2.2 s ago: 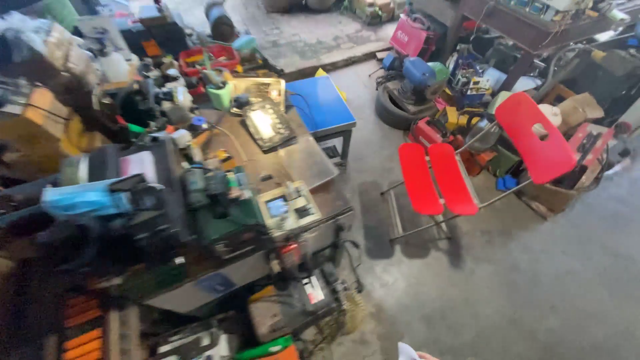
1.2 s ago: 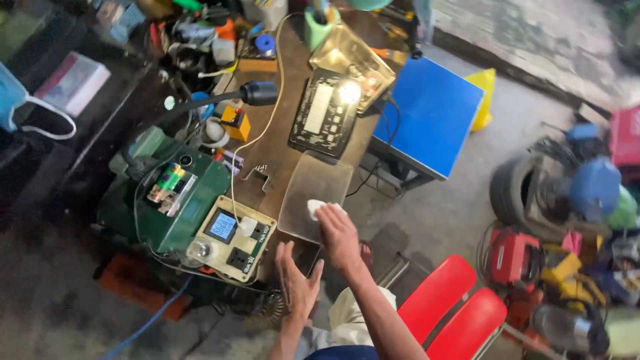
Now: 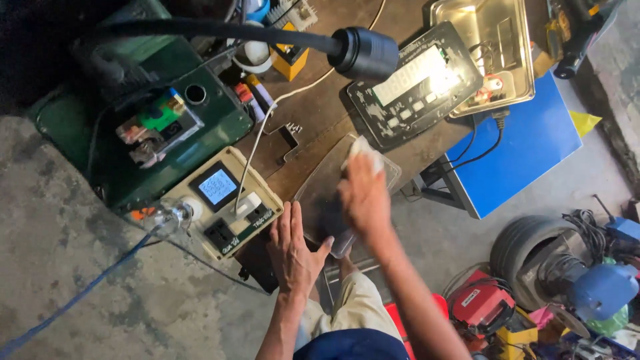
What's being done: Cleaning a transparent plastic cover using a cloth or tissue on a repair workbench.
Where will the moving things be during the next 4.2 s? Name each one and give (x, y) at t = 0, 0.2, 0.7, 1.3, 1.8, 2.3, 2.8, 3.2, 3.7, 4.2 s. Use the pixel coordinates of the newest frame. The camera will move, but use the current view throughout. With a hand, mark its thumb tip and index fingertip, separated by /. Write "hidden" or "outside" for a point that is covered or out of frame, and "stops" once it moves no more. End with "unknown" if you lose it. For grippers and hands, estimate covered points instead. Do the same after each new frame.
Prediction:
transparent plastic cover: (342, 194) (351, 191) (348, 186) (346, 193) (347, 195) (350, 193) (349, 194) (346, 177) (341, 172) (351, 195)
white tissue: (362, 155) (318, 198) (317, 189) (349, 143) (386, 175) (389, 169) (388, 170) (380, 168) (379, 176) (373, 184)
left hand: (329, 243)/(297, 206) (324, 234)/(298, 208) (329, 235)/(299, 210) (341, 238)/(318, 209) (345, 226)/(328, 182) (340, 226)/(328, 182) (339, 224)/(327, 183) (344, 234)/(328, 181) (352, 240)/(329, 187) (322, 200)/(330, 169)
right hand: (342, 192)/(345, 168) (309, 229)/(304, 206) (305, 217)/(299, 196) (331, 165)/(336, 143) (352, 192)/(373, 174) (352, 188)/(377, 171) (346, 192)/(372, 174) (352, 194)/(365, 174) (360, 198)/(366, 177) (352, 203)/(359, 187)

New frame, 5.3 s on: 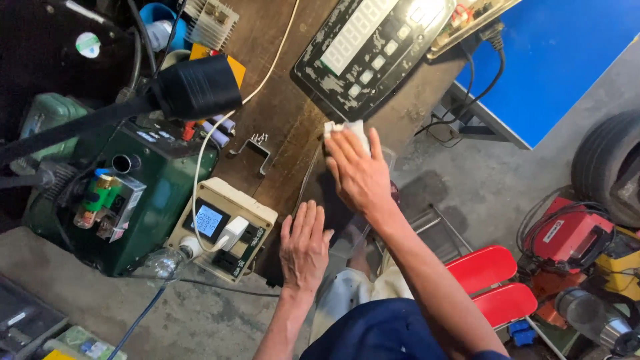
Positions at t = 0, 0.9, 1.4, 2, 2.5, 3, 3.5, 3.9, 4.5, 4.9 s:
transparent plastic cover: (345, 197) (341, 191) (342, 190) (339, 184) (339, 184) (337, 185) (340, 185) (338, 186) (337, 182) (327, 180)
white tissue: (345, 135) (317, 173) (354, 143) (343, 180) (368, 183) (367, 152) (366, 145) (362, 154) (353, 139) (308, 210)
left hand: (334, 227)/(320, 206) (326, 228)/(318, 216) (331, 228)/(320, 205) (330, 228)/(319, 205) (327, 227)/(320, 203) (338, 236)/(319, 202) (343, 246)/(322, 207) (312, 232)/(326, 245) (317, 238)/(329, 246) (320, 241)/(329, 248)
right hand: (326, 167)/(325, 146) (311, 206)/(304, 184) (332, 174)/(335, 148) (327, 207)/(328, 181) (339, 211)/(355, 186) (346, 189)/(352, 163) (354, 178)/(351, 155) (353, 179)/(349, 162) (343, 178)/(334, 159) (311, 242)/(296, 226)

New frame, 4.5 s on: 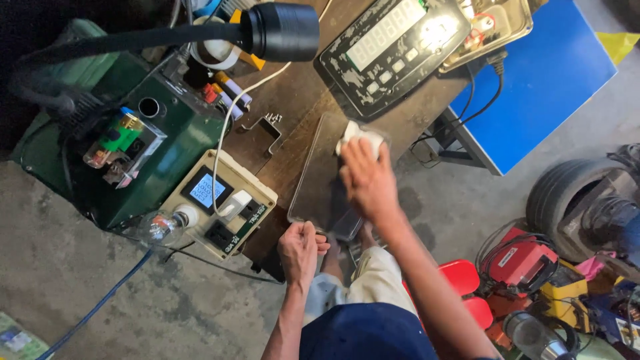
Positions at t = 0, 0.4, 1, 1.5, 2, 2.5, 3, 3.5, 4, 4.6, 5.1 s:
transparent plastic cover: (338, 177) (331, 173) (331, 176) (339, 179) (342, 181) (347, 183) (325, 171) (324, 171) (327, 171) (326, 172) (331, 174)
white tissue: (359, 139) (309, 198) (320, 153) (309, 209) (371, 152) (344, 220) (361, 160) (359, 166) (362, 132) (342, 207) (341, 224)
left hand: (311, 229)/(321, 238) (314, 232)/(321, 240) (310, 228)/(320, 237) (307, 234)/(318, 237) (312, 230)/(319, 236) (309, 229)/(318, 235) (305, 225)/(315, 231) (317, 213)/(318, 195) (318, 215)/(316, 192) (320, 215)/(315, 191) (319, 218)/(318, 196)
right hand: (344, 174)/(338, 155) (309, 229)/(295, 212) (307, 186)/(300, 163) (311, 239)/(299, 227) (362, 181)/(357, 163) (337, 248)/(331, 228) (336, 171)/(347, 147) (339, 194)/(344, 174) (336, 156)/(348, 133) (326, 246)/(331, 216) (341, 235)/(337, 234)

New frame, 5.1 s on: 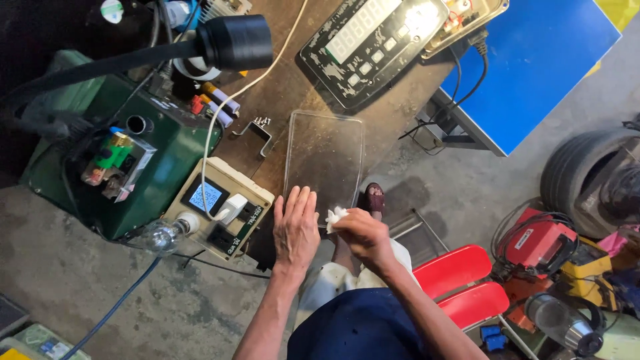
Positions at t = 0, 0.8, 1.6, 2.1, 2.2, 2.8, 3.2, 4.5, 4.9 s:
transparent plastic cover: (324, 170) (327, 169) (329, 167) (336, 167) (336, 169) (347, 177) (336, 168) (330, 154) (333, 161)
white tissue: (336, 218) (342, 183) (310, 143) (311, 201) (314, 186) (328, 186) (322, 187) (351, 183) (355, 199)
left hand: (316, 213)/(313, 192) (309, 223)/(318, 231) (314, 222)/(322, 228) (313, 221)/(324, 227) (314, 222)/(323, 227) (314, 220)/(324, 223) (316, 210)/(306, 183) (327, 220)/(306, 165) (329, 215)/(311, 169)
right hand: (338, 229)/(333, 228) (355, 199)/(349, 194) (305, 161)/(308, 153) (319, 230)/(305, 207) (326, 209)/(310, 190) (331, 220)/(321, 196) (326, 209)/(313, 189) (349, 214)/(352, 187) (358, 213)/(352, 200)

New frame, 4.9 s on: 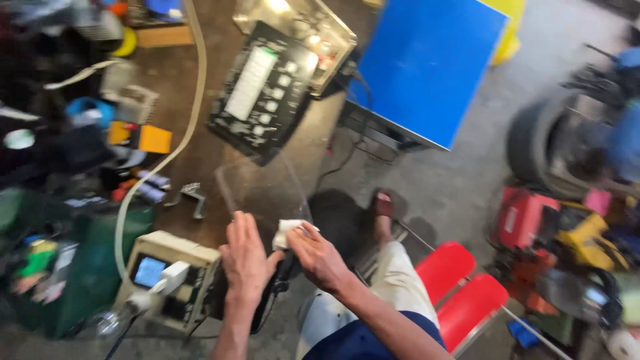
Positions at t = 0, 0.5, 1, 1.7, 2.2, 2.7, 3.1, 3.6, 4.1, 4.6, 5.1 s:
transparent plastic cover: (264, 203) (262, 214) (427, 139) (430, 93) (439, 88) (433, 97) (435, 97) (438, 92) stops
white tissue: (288, 233) (302, 244) (554, 124) (438, 92) (443, 85) (453, 67) (451, 62) (417, 88) (419, 96) (454, 85) (466, 73)
left hand: (281, 254)/(249, 215) (282, 274)/(286, 246) (401, 179)/(394, 173) (410, 126)/(404, 130) (436, 123)/(437, 113) (438, 128)/(436, 122) (437, 128)/(436, 120) (436, 131)/(430, 125) (436, 132)/(431, 123) (439, 128)/(436, 116) (438, 131)/(435, 115)
right hand: (293, 246)/(286, 235) (313, 246)/(305, 253) (559, 131)/(562, 122) (438, 95)/(445, 83) (435, 105)/(441, 87) (438, 88)/(448, 67) (438, 87)/(443, 70) (417, 104)/(416, 88) (421, 107)/(416, 92) (441, 107)/(449, 90) (448, 88)/(460, 74)

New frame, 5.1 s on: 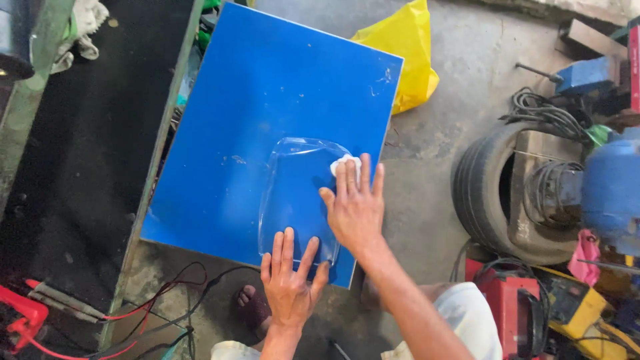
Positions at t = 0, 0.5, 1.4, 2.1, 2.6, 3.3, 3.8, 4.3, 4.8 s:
transparent plastic cover: (304, 202) (304, 208) (304, 205) (332, 218) (328, 221) (324, 217) (326, 219) (323, 226) (247, 209)
white tissue: (345, 167) (332, 206) (309, 150) (278, 207) (278, 207) (276, 210) (324, 247) (350, 269) (300, 241)
left hand: (326, 266)/(313, 242) (323, 265)/(313, 241) (330, 264)/(314, 240) (279, 244)/(273, 226) (282, 244)/(277, 226) (278, 240)/(270, 228) (273, 238)/(272, 222) (275, 239)/(268, 222) (271, 243)/(270, 218)
right hand: (322, 195)/(338, 168) (315, 230)/(327, 200) (281, 176)/(302, 147) (269, 232)/(262, 215) (274, 222)/(267, 204) (278, 231)/(268, 215) (322, 268)/(305, 253) (345, 296)/(334, 272) (289, 267)/(287, 244)

